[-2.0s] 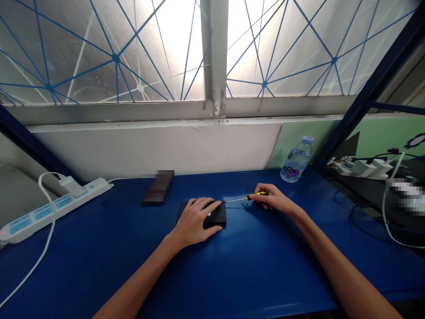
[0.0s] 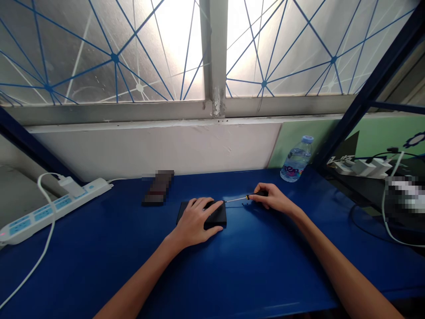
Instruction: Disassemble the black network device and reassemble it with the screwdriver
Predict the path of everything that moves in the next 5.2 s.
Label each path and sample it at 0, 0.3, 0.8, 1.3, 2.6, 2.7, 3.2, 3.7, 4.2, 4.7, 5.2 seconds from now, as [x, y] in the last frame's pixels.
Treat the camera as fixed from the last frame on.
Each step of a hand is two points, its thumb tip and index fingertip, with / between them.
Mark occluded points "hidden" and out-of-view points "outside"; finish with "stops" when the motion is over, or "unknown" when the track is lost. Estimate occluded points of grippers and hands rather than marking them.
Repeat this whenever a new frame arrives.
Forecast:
black and yellow screwdriver: [248, 197] [249, 196] [254, 192] [263, 193] [244, 205] stops
left hand: [220, 226]/[223, 202] [220, 226]/[223, 202] [220, 224]/[222, 201] [220, 225]/[222, 201] [223, 218]/[223, 219] [223, 218]/[223, 219] [222, 217]/[224, 219] [221, 215]/[223, 219] stops
right hand: [249, 197]/[256, 197] [249, 192]/[254, 199] [256, 182]/[264, 194] [269, 183]/[273, 191] [246, 191]/[255, 203] [246, 191]/[256, 202] [245, 190]/[256, 203] [245, 189]/[256, 204] [245, 192]/[252, 204] stops

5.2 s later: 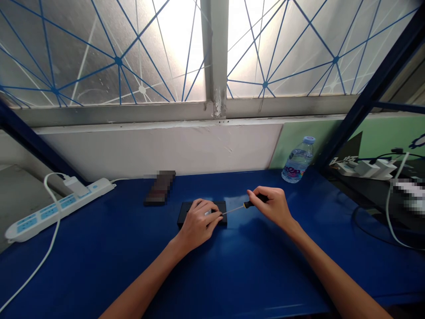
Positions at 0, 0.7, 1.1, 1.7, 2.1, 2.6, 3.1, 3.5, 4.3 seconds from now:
left hand: [220, 215]/[223, 218] [219, 214]/[222, 216] [223, 218]/[223, 207] [220, 212]/[215, 193] [220, 212]/[214, 193] [220, 213]/[214, 194] [222, 217]/[217, 198] [223, 219]/[218, 200] [223, 219]/[219, 201]
right hand: [249, 192]/[254, 204] [248, 193]/[253, 205] [249, 191]/[255, 205] [257, 185]/[264, 200] [256, 185]/[264, 200] [249, 197]/[253, 196] [250, 199]/[258, 208] [251, 208]/[258, 207] [247, 200]/[260, 216]

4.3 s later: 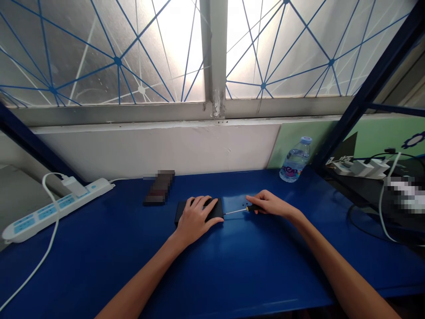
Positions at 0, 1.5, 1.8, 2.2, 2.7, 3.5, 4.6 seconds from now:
right hand: [246, 199]/[259, 215] [245, 207]/[255, 216] [248, 217]/[249, 208] [248, 215]/[254, 209] [245, 209]/[253, 216] [247, 216]/[251, 210] [246, 213]/[252, 215]

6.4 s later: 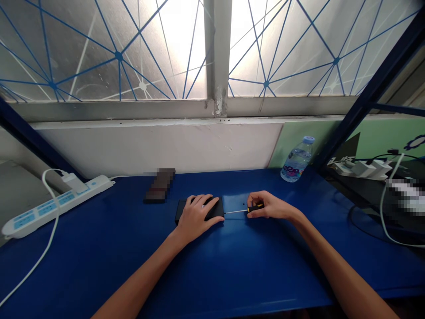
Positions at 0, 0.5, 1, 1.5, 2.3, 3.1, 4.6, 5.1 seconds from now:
black network device: [200, 211] [199, 211] [200, 211] [200, 211] [200, 211] [202, 210] [208, 220] [214, 222]
black and yellow screwdriver: [248, 210] [247, 209] [247, 210] [248, 211] [250, 209] [266, 201] stops
right hand: [248, 218]/[252, 211] [245, 209]/[252, 217] [245, 211]/[253, 217] [243, 206]/[252, 219] [245, 204]/[255, 216] [261, 193]/[270, 204] stops

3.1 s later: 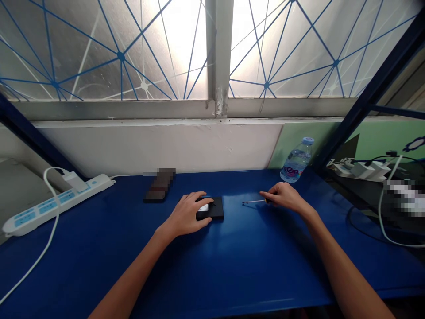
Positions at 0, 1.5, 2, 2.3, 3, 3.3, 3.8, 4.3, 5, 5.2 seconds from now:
black network device: [202, 210] [208, 220] [213, 222] [212, 227] [200, 217] stops
black and yellow screwdriver: [265, 201] [264, 199] [264, 199] [264, 198] [264, 198] [261, 198] [251, 205] [247, 208] stops
left hand: [209, 218]/[213, 201] [199, 201]/[209, 193] [196, 217]/[225, 206] [198, 223]/[217, 206] [193, 226]/[196, 208] [212, 229]/[207, 207] [219, 214]/[220, 206] [221, 214]/[222, 209] [220, 212]/[223, 213] [220, 211]/[223, 214]
right hand: [260, 193]/[269, 205] [260, 191]/[269, 204] [261, 192]/[269, 205] [261, 192]/[269, 204] [260, 189]/[270, 204] [257, 190]/[268, 204] [246, 196]/[258, 211] [242, 199]/[253, 214] stops

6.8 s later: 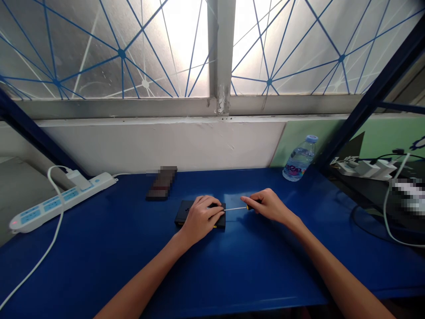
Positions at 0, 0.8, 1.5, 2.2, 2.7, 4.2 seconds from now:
left hand: [223, 210]/[226, 212] [230, 233]/[226, 198] [229, 233]/[226, 200] [229, 233]/[225, 201] [230, 233]/[226, 202] [227, 227]/[223, 199]

